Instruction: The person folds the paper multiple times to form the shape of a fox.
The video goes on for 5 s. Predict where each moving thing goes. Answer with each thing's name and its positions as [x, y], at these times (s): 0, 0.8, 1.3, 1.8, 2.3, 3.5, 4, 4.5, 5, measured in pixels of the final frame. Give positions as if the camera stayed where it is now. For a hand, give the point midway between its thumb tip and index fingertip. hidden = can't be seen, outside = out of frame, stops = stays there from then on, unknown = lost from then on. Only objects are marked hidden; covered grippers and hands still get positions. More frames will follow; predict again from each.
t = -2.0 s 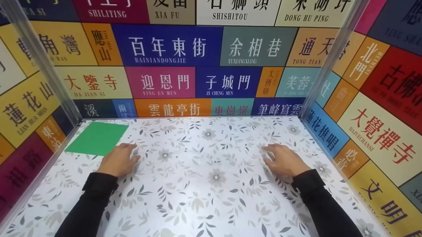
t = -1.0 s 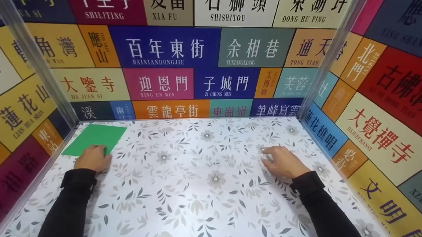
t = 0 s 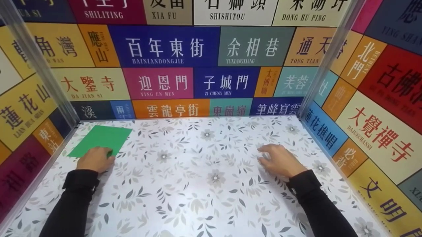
green square paper: [100, 142] [111, 144] [119, 146] [129, 147] [143, 147] [169, 150] [175, 151] [185, 153] [196, 157]
left hand: [117, 149] [128, 153] [135, 155] [144, 157] [157, 159] [181, 163] [187, 165] [196, 168] [204, 173]
right hand: [263, 151] [259, 149] [256, 149] [253, 148] [253, 149] [245, 153] [243, 153] [241, 154] [235, 157]

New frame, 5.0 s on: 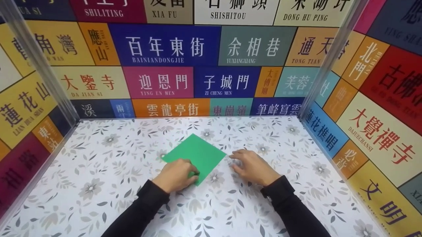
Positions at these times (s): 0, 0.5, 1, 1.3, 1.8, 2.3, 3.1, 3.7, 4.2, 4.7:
green square paper: [194, 157] [202, 161] [207, 164] [207, 164] [205, 167] [202, 172] stops
left hand: [203, 173] [207, 177] [210, 180] [209, 179] [201, 172] [197, 169] stops
right hand: [235, 158] [226, 159] [221, 165] [221, 166] [221, 169] [217, 172] [216, 173] [218, 171] stops

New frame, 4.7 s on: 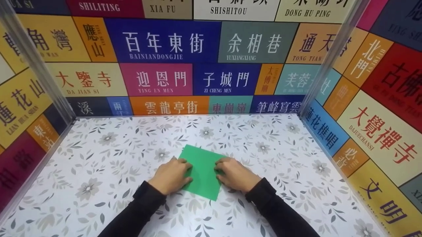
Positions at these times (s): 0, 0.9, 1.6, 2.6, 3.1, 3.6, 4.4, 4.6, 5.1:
left hand: [196, 170] [188, 151] [192, 145] [193, 146] [195, 144] [193, 142] [198, 152] [200, 155] [201, 159]

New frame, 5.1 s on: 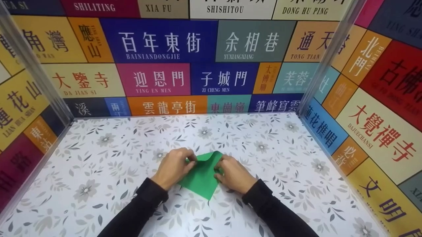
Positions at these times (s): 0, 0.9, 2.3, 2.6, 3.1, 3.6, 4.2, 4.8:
left hand: [199, 159] [203, 168] [198, 168] [197, 168] [198, 166] [200, 173] [201, 177] [201, 177]
right hand: [219, 169] [221, 170] [223, 169] [224, 170] [224, 171] [225, 173] [224, 173] [229, 169]

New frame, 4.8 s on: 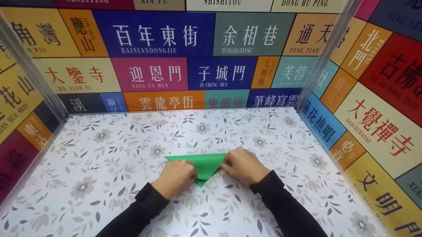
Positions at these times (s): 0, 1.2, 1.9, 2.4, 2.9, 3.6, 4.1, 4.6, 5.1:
right hand: [227, 164] [218, 158] [217, 158] [217, 158] [217, 156] [210, 156] [208, 155] stops

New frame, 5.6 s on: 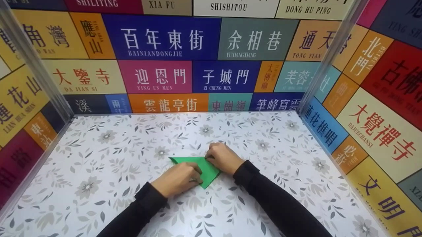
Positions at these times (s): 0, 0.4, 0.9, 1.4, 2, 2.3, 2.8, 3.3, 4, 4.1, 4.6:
right hand: [210, 156] [210, 157] [215, 157] [213, 157] [209, 157] [214, 157] [217, 157] [221, 157] [227, 156] [228, 156] [232, 156]

